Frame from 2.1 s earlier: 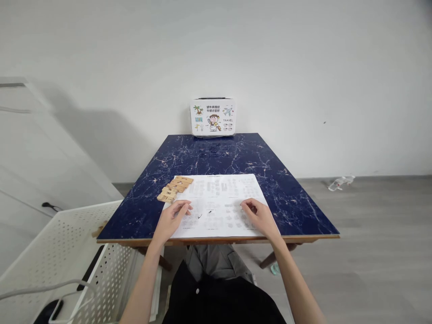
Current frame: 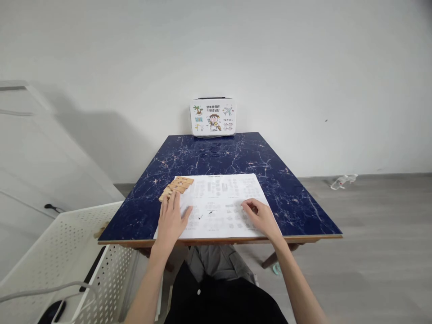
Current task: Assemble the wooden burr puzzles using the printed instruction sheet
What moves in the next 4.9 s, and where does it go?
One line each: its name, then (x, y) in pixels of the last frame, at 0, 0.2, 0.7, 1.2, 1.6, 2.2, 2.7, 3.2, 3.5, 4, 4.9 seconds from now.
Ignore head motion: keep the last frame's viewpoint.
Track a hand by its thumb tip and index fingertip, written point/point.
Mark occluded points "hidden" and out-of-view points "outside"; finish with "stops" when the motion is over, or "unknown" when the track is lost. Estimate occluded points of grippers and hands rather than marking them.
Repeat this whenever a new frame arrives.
small light wooden burr puzzle: (167, 193) (170, 191) (178, 196) (210, 198) (233, 210) (229, 209) (229, 208) (226, 206) (226, 208) (225, 209) (225, 214)
left hand: (189, 207)/(179, 192) (187, 203)/(178, 190) (196, 209)/(189, 195) (224, 217)/(221, 199) (238, 223)/(239, 203) (225, 218)/(222, 194) (227, 218)/(222, 197) (226, 218)/(220, 196) (227, 219)/(220, 195) (231, 225)/(224, 196) (232, 230)/(227, 203)
right hand: (244, 204)/(243, 209) (244, 204)/(243, 209) (244, 204)/(243, 209) (244, 204)/(243, 208) (244, 203)/(243, 207) (235, 219)/(237, 197) (235, 209)/(241, 197) (234, 201)/(228, 205) (233, 205)/(229, 205) (228, 208)/(233, 217) (230, 204)/(240, 226)

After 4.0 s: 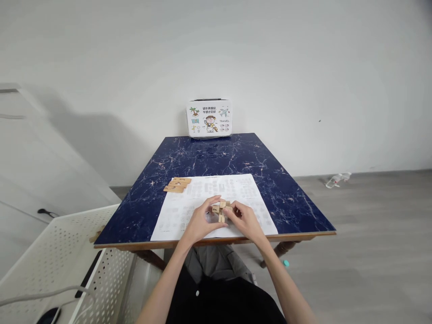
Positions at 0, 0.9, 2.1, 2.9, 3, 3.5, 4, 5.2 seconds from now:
left hand: (228, 225)/(221, 197) (229, 230)/(223, 203) (218, 210)/(207, 194) (224, 217)/(214, 196) (224, 217)/(214, 197) (224, 218)/(214, 199) (222, 215)/(212, 198) (224, 219)/(215, 197)
right hand: (225, 209)/(230, 217) (226, 204)/(237, 226) (231, 204)/(228, 198) (225, 213)/(223, 204) stops

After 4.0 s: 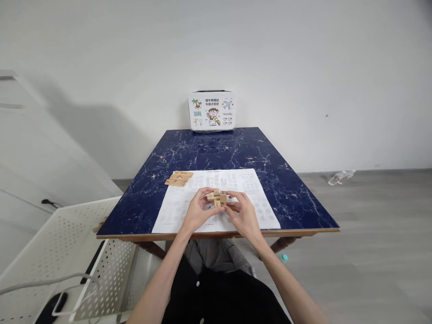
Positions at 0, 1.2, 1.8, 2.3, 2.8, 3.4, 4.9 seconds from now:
left hand: (224, 209)/(214, 192) (225, 214)/(216, 191) (227, 216)/(218, 193) (224, 210)/(214, 191) (223, 210)/(214, 191) (222, 211)/(213, 191) (210, 195)/(214, 193)

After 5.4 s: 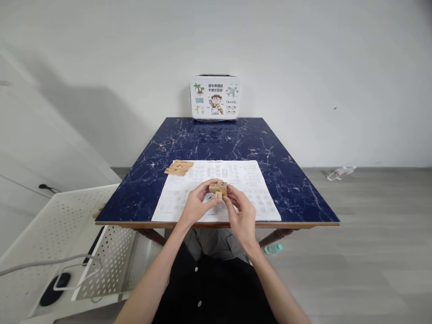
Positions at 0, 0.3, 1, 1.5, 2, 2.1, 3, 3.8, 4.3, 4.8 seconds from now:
small light wooden burr puzzle: (218, 190) (219, 191) (221, 194) (225, 194) (258, 169) stops
flat slotted wooden piece: (183, 164) (183, 164) (183, 164) (183, 164) (183, 164) (183, 164) (186, 166) (222, 193) stops
flat notched wooden piece: (175, 172) (175, 172) (175, 172) (175, 172) (175, 172) (175, 172) hidden (208, 202) (205, 198) (204, 199)
flat notched wooden piece: (179, 167) (179, 167) (179, 167) (179, 167) (179, 167) (179, 167) (183, 171) (215, 197) (211, 194) (211, 194)
left hand: (223, 200)/(219, 181) (226, 206)/(220, 183) (227, 209)/(220, 184) (228, 210)/(220, 179) (221, 201)/(222, 192) (220, 199)/(221, 193) (188, 175)/(182, 164) (216, 209)/(215, 186) (210, 207)/(202, 188) (208, 208)/(200, 187)
right hand: (227, 198)/(226, 185) (229, 200)/(223, 187) (231, 191)/(227, 190) (235, 188)/(230, 193) (263, 166)/(265, 171) (262, 170)/(267, 169) (242, 190)/(242, 187) (239, 193)/(238, 190) (229, 199)/(225, 191) (228, 199)/(225, 194)

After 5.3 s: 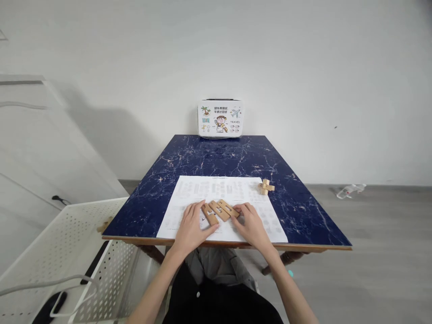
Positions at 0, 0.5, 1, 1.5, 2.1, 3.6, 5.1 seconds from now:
flat slotted wooden piece: (229, 209) (228, 207) (229, 203) (194, 204) (187, 202) (197, 203) (206, 213)
flat notched wooden piece: (210, 215) (209, 214) (210, 214) (208, 216) (204, 218) (206, 213) (202, 209)
left hand: (216, 224)/(207, 201) (215, 224)/(207, 202) (211, 218)/(205, 200) (192, 211)/(196, 216) (186, 210)/(192, 209) (193, 215)/(197, 204) (202, 224)/(205, 213)
right hand: (235, 215)/(233, 210) (235, 214)/(234, 211) (238, 205)/(236, 211) (214, 219)/(216, 215) (211, 220)/(212, 218) (215, 217)/(218, 228) (212, 216)/(214, 227)

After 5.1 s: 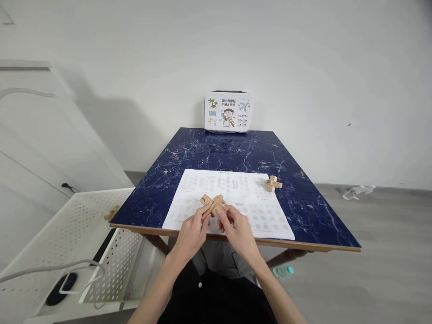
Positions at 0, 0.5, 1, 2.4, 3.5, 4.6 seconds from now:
flat slotted wooden piece: (213, 207) (213, 206) (213, 206) (217, 205) (199, 201) (205, 208)
flat notched wooden piece: (209, 202) (209, 202) (209, 202) (209, 200) hidden (197, 202)
flat notched wooden piece: hidden hidden hidden hidden (222, 206) (216, 198)
left hand: (208, 217)/(210, 206) (208, 217)/(211, 206) (208, 218)/(211, 206) (210, 217)/(215, 206) (197, 206)/(201, 201) (207, 211)/(190, 200)
right hand: (219, 210)/(219, 221) (219, 211)/(219, 220) (220, 211)/(219, 220) (219, 212)/(217, 220) (227, 210)/(228, 207) (225, 203)/(222, 196)

